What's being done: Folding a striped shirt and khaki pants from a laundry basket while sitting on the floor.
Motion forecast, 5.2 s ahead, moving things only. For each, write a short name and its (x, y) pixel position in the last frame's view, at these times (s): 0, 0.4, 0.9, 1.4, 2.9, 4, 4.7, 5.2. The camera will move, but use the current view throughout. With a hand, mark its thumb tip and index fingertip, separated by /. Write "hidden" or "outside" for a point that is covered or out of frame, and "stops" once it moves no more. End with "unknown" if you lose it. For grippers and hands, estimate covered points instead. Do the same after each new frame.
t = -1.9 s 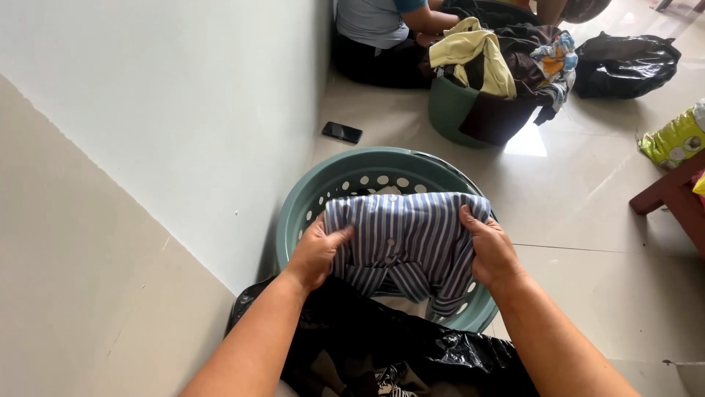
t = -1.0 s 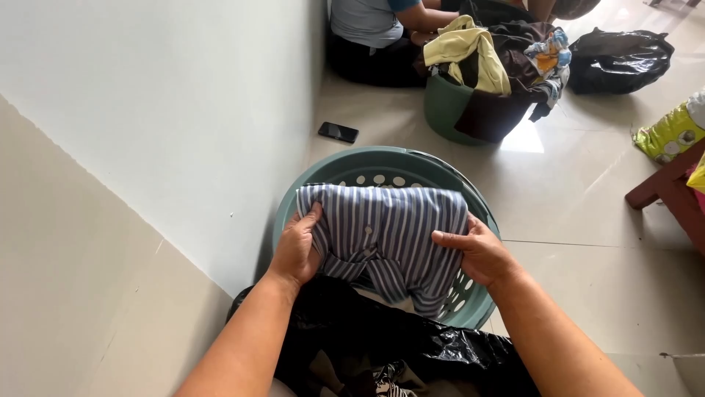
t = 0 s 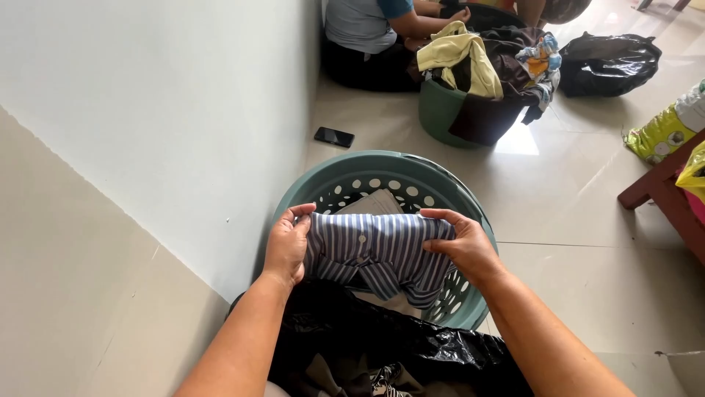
blue and white striped shirt: (379, 251) (385, 254) (389, 260) (407, 284) (415, 267) (382, 240) (389, 241) (384, 235)
left hand: (303, 217)/(309, 206) (344, 256)/(335, 217) (327, 259)/(320, 254) (388, 296)/(387, 273) (374, 282)/(378, 278) (331, 218)/(340, 208) (340, 223)/(343, 211) (340, 224)/(330, 216)
right hand: (418, 250)/(421, 212) (426, 249)/(426, 227) (415, 248)/(417, 236) (393, 263)/(395, 252) (427, 227)/(431, 221) (454, 219)/(438, 224) (487, 203)/(436, 214) (428, 234)/(433, 219)

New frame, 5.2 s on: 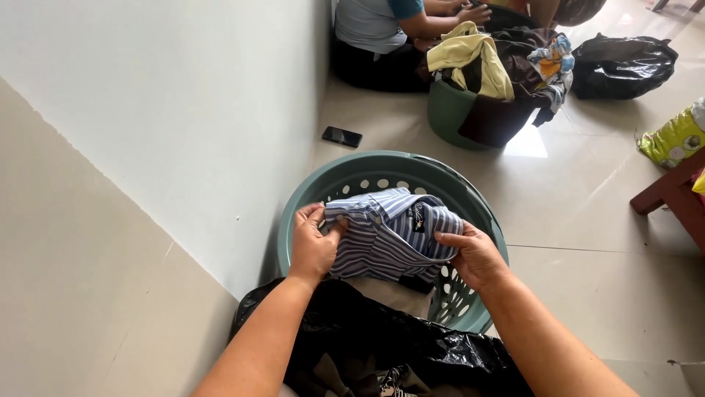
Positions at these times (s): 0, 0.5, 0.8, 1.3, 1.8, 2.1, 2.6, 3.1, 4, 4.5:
blue and white striped shirt: (390, 235) (393, 241) (396, 243) (398, 266) (402, 265) (398, 262) (408, 236) (401, 248) (383, 237) (386, 235)
left hand: (346, 224)/(335, 216) (364, 222)/(350, 220) (365, 239)/(366, 216) (370, 259)/(395, 244) (373, 261)/(395, 243) (377, 256)/(396, 226) (391, 268)/(348, 204) (378, 231)/(376, 221) (371, 239)/(361, 226) (393, 245)/(375, 229)
right hand: (434, 234)/(439, 219) (435, 241)/(438, 232) (433, 244)/(440, 233) (391, 289)/(390, 238) (393, 296)/(391, 252) (393, 281)/(397, 257) (415, 240)/(425, 223) (416, 248)/(417, 221) (410, 234)/(406, 226) (410, 230)/(413, 218)

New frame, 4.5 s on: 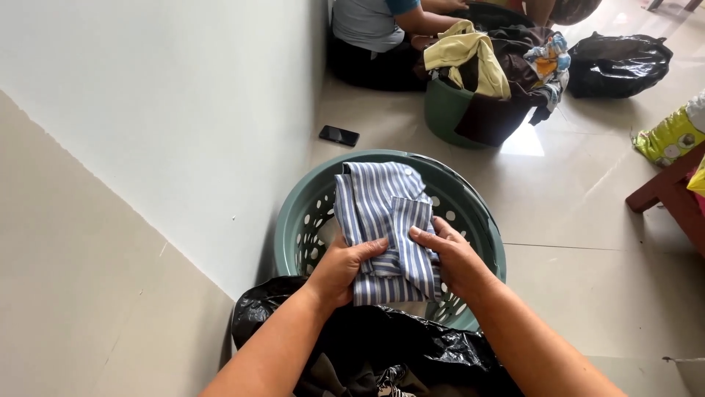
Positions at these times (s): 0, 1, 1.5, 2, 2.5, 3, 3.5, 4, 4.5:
blue and white striped shirt: (386, 232) (417, 216) (438, 229) (479, 216) (437, 321) (433, 380) (435, 387) (433, 391) (415, 358)
black plastic bag: (372, 344) (372, 344) (383, 350) (396, 344) (367, 349) (374, 351) (376, 348) (369, 345) (366, 340)
left hand: (393, 242)/(375, 225) (426, 289)/(435, 242) (396, 290)/(402, 284) (364, 261)/(369, 252) (366, 273)/(361, 268) (364, 289)/(368, 282) (366, 282)/(363, 285) (358, 301)/(373, 293) (374, 292)/(381, 289)
right hand: (410, 227)/(413, 215) (405, 235)/(414, 234) (437, 230)/(448, 222) (490, 229)/(494, 215) (465, 331)/(448, 311) (433, 361)/(420, 338) (414, 370)/(395, 324) (400, 366)/(386, 341) (410, 341)/(411, 298)

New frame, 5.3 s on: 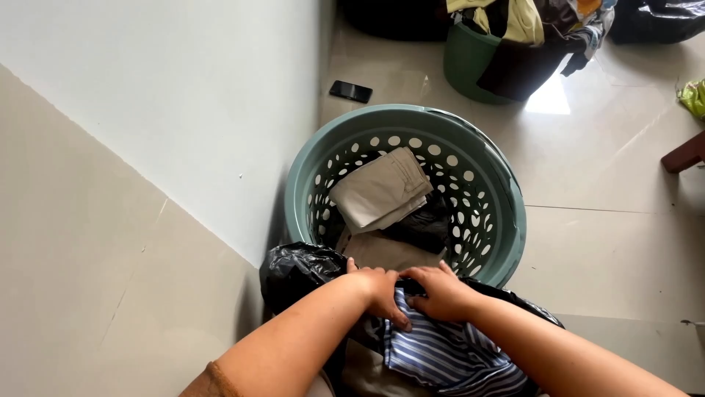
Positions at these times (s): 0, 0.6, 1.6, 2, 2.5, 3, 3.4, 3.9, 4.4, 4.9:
khaki pants: (380, 190) (380, 190) (380, 190) (378, 184) (364, 180) (359, 188) (366, 161) (372, 198) (366, 213) (383, 202)
black plastic bag: (380, 320) (378, 299) (370, 287) (375, 282) (375, 281) (355, 308) stops
left hand: (406, 330)/(389, 280) (380, 235)/(358, 211) (368, 276)/(360, 272) (367, 277)/(362, 268) (367, 274)/(357, 269) (368, 256)/(353, 240) (308, 159)/(348, 197) (371, 212)/(371, 205) (335, 175)/(361, 195) (331, 164)/(347, 179)
right hand: (416, 303)/(404, 276) (395, 243)/(395, 238) (405, 221)/(418, 216) (401, 195)/(404, 205) (373, 193)/(384, 192) (373, 196)/(374, 187) (386, 218)/(376, 194) (395, 196)/(424, 172) (428, 207)/(405, 193) (459, 202)/(492, 189)

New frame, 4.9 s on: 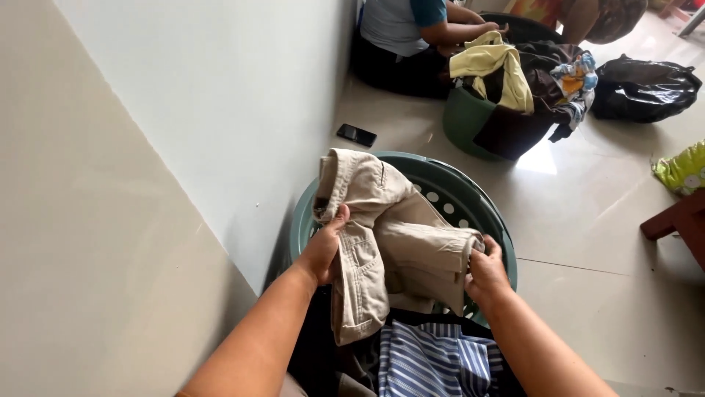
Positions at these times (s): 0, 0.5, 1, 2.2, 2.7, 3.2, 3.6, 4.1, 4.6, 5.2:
left hand: (343, 203)/(355, 218) (362, 211)/(344, 203) (394, 232)/(365, 215) (369, 213)/(352, 193) (394, 227)/(352, 193) (403, 241)/(347, 201) (383, 231)/(350, 202) (389, 233)/(341, 204) (395, 233)/(343, 202) (391, 251)/(349, 202)
right hand: (460, 247)/(491, 237) (450, 237)/(452, 230) (408, 259)/(404, 238) (422, 245)/(415, 232) (424, 245)/(418, 228) (423, 246)/(419, 230) (426, 251)/(437, 199) (405, 251)/(399, 230) (405, 251)/(405, 229) (408, 267)/(405, 228)

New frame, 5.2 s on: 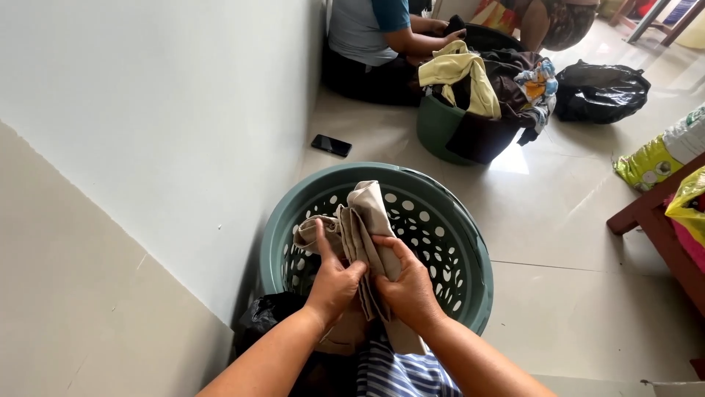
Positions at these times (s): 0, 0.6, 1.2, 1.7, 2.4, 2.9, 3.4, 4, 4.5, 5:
khaki pants: (361, 251) (362, 254) (363, 256) (361, 254) (371, 260) (369, 263) (371, 263) (369, 264) (377, 254) (375, 259)
left hand: (360, 266)/(316, 219) (360, 271)/(315, 224) (360, 272)/(316, 224) (362, 270)/(318, 226) (350, 269)/(308, 224) (349, 245)/(315, 220) (358, 263)/(324, 217) (359, 266)/(319, 223) (337, 258)/(299, 218) (350, 271)/(313, 214)
right hand: (378, 281)/(372, 242) (379, 282)/(375, 245) (378, 283)/(374, 246) (376, 283)/(375, 245) (412, 268)/(391, 242) (393, 272)/(384, 241) (356, 280)/(373, 247) (389, 279)/(376, 250) (415, 262)/(405, 232) (401, 249)/(397, 238)

